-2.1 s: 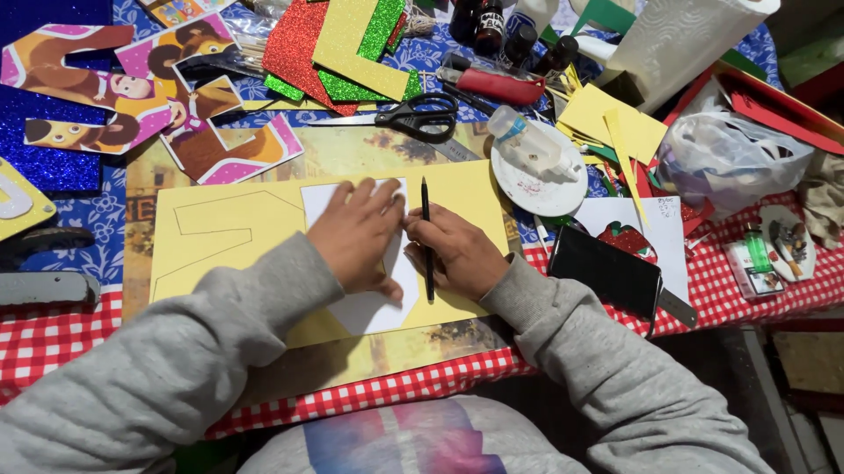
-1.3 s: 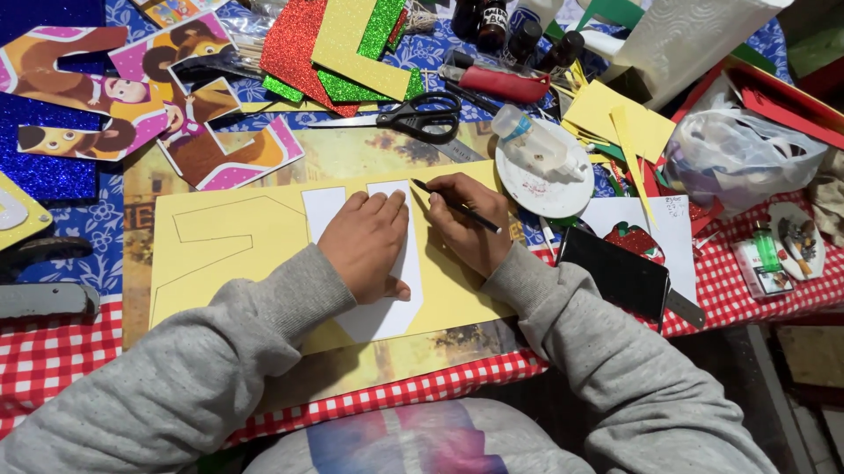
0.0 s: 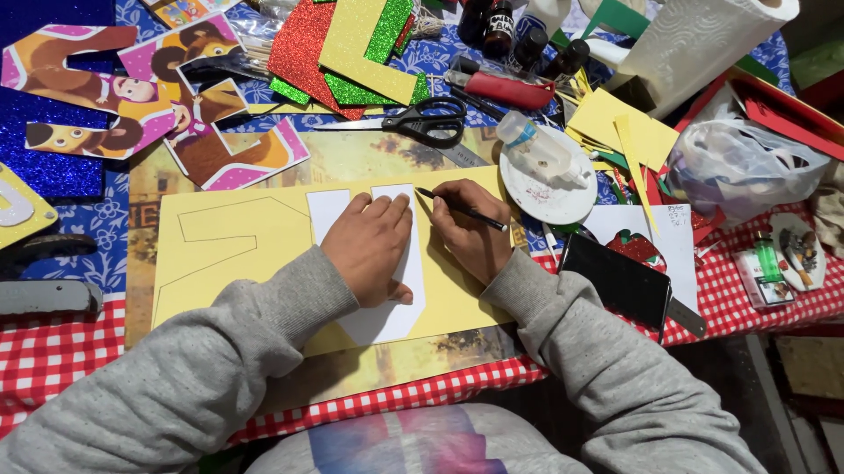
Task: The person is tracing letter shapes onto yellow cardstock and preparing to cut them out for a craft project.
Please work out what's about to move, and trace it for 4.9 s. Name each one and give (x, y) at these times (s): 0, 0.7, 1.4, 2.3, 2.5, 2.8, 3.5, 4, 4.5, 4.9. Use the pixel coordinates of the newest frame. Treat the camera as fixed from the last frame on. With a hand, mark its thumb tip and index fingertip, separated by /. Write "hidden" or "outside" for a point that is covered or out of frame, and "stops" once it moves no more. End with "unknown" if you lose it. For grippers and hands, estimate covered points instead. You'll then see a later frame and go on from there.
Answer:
black pen: (462, 208) (455, 212) (458, 247) (474, 335) (486, 341) (493, 325) (482, 319) (470, 340) (461, 350) (485, 341)
right hand: (436, 201)/(440, 193) (432, 203)/(434, 193) (434, 242)/(436, 230) (445, 330)/(449, 314) (455, 335)/(455, 324) (463, 313)/(462, 297) (444, 311)/(448, 307) (439, 332)/(442, 322) (430, 344)/(431, 335) (459, 321)/(449, 308)

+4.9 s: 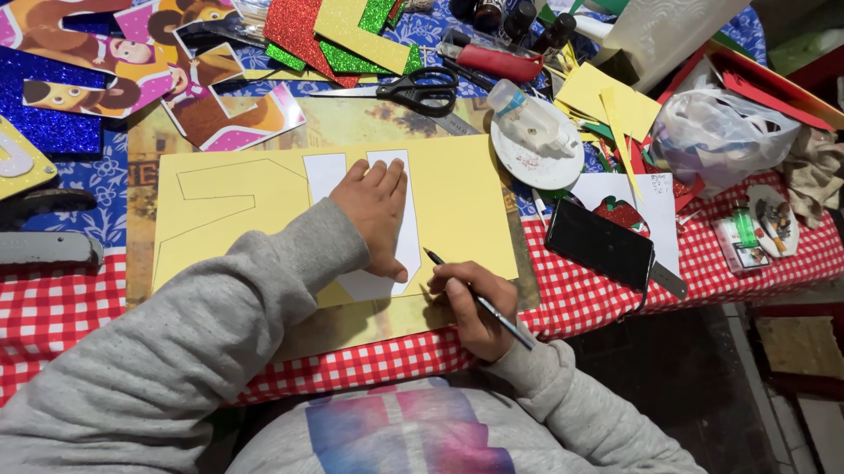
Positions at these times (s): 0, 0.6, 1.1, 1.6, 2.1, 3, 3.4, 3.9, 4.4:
black pen: (479, 299) (445, 284) (420, 291) (423, 288) (422, 289) (430, 288) (439, 285) (452, 281) (468, 276)
right hand: (454, 280)/(445, 269) (415, 300)/(411, 296) (390, 302)/(387, 292) (394, 299)/(392, 289) (395, 301)/(391, 292) (403, 300)/(397, 291) (409, 297)/(404, 289) (424, 290)/(421, 285) (439, 288)/(434, 285)

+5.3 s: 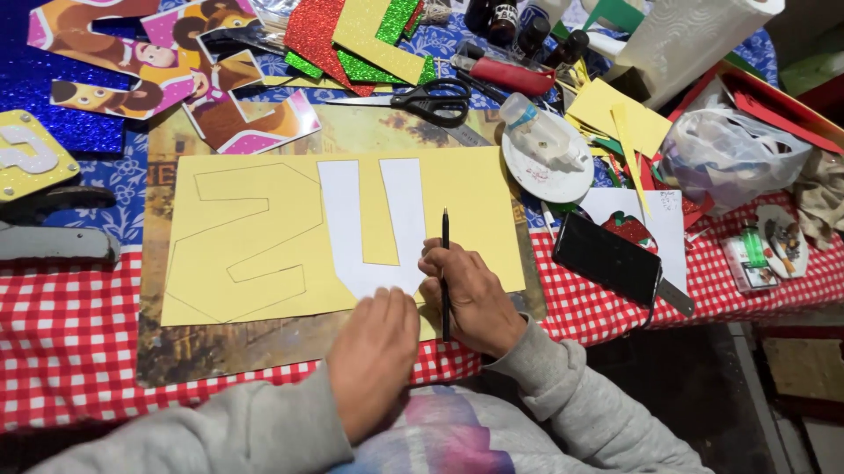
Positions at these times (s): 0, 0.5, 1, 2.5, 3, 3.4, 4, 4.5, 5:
black pen: (446, 274) (433, 249) (371, 253) (359, 234) (380, 188) (375, 203) (352, 232) (353, 210) (349, 172)
left hand: (397, 340)/(400, 292) (414, 345)/(399, 301) (443, 343)/(413, 334) (440, 351)/(397, 315) (403, 340)/(399, 330) (398, 332)/(391, 316) stops
right hand: (426, 280)/(428, 258) (407, 283)/(410, 226) (361, 283)/(353, 282) (342, 265)/(337, 259) (358, 207)/(355, 208) (356, 229)/(352, 230) (341, 264)/(340, 262) (338, 244)/(335, 243) (331, 205)/(331, 202)

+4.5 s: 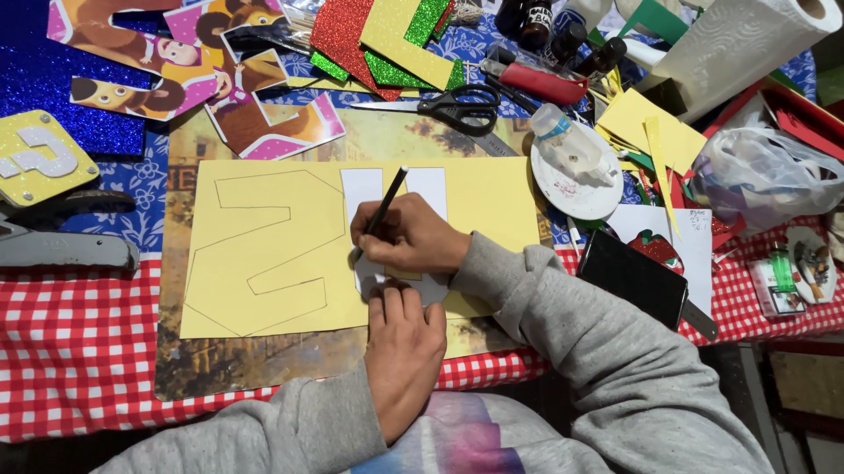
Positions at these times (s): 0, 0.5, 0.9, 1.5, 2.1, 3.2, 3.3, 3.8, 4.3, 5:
black pen: (382, 211) (378, 171) (377, 157) (457, 148) (533, 189) (586, 173) (580, 176) (564, 175) (561, 179) (583, 177)
white letter U template: (397, 244) (396, 243) (396, 242) (403, 241) (445, 266) outside outside (219, 5) (229, 29) (229, 29)
letter E template, cartoon print with white back: (243, 82) (243, 82) (243, 82) (243, 82) (243, 82) (243, 82) (243, 82) (243, 82) (293, 29) (477, 42)
left hand: (424, 339)/(420, 323) (425, 335)/(420, 320) (420, 337)/(418, 321) (434, 336)/(421, 317) (407, 312)/(422, 281) (218, 110)/outside (209, 74)/outside (326, 125)/(306, 104) (336, 132)/(317, 117) (438, 199)/(466, 144)
right hand: (366, 246)/(361, 243) (359, 204)/(359, 201) (357, 183)/(357, 184) (433, 142)/(418, 130) (512, 166)/(506, 153) (570, 148)/(567, 137) (565, 147)/(563, 136) (548, 150)/(544, 134) (543, 156)/(541, 140) (569, 142)/(549, 132)

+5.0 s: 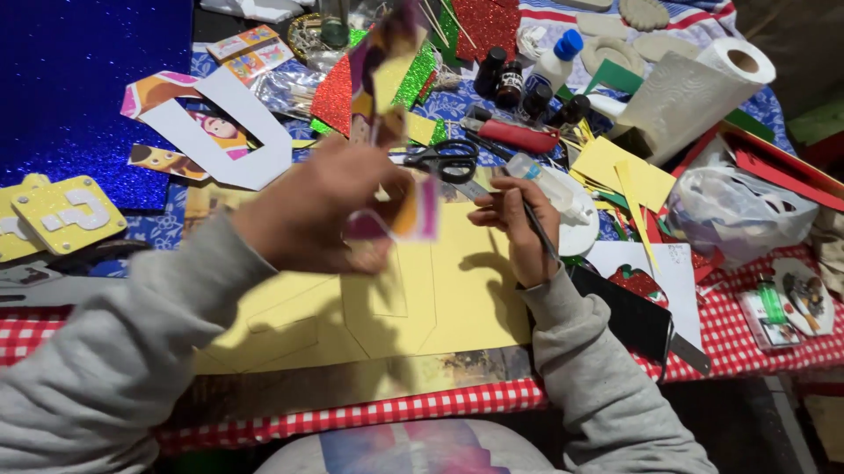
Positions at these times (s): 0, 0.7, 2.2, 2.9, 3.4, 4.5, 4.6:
black pen: (533, 221) (548, 230) (490, 267) (485, 325) (488, 333) (510, 333) (506, 333)
letter E template, cartoon print with white back: (389, 125) (471, 246) (443, 282) (410, 288) stops
large yellow cardstock sheet with traced letters: (363, 283) (363, 283) (306, 292) (276, 316) (274, 315) (264, 313) (264, 313)
left hand: (379, 250)/(395, 203) (445, 345)/(456, 278) (224, 328)/(115, 319) (395, 373)/(380, 306) (395, 374)/(376, 303) (395, 378)/(387, 329) (395, 379)/(388, 331)
right hand: (514, 191)/(499, 184) (507, 219)/(503, 193) (467, 265)/(486, 245) (456, 326)/(464, 294) (458, 333)/(465, 309) (488, 308)/(483, 301) (481, 312)/(482, 300)

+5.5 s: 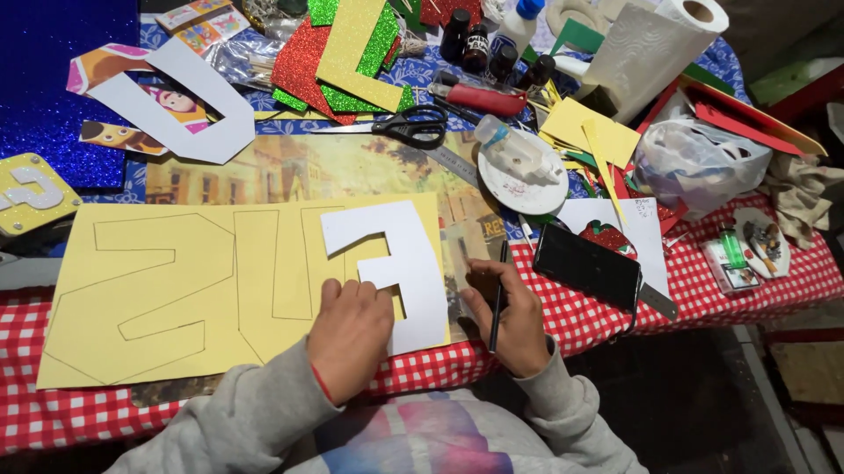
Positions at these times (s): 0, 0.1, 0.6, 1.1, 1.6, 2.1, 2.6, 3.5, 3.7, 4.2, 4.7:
black pen: (498, 296) (503, 298) (600, 229) (400, 183) (398, 190) (417, 194) (456, 190) (460, 186) (462, 185) (478, 178) (490, 260)
letter E template, cartoon print with white back: (393, 274) (392, 273) (454, 243) (387, 272) stops
left hand: (371, 331)/(374, 316) (375, 336)/(375, 324) (421, 339)/(409, 320) (350, 325)/(346, 300) (366, 352)/(361, 307) (364, 349)/(361, 307) stops
right hand: (465, 293)/(477, 266) (468, 292)/(476, 268) (539, 205)/(554, 178) (372, 200)/(378, 189) (370, 205)/(374, 191) (390, 189)/(392, 179) (432, 203)/(437, 192) (432, 201)/(437, 188) (434, 200)/(439, 188) (448, 185)/(451, 176) (461, 258)/(464, 251)

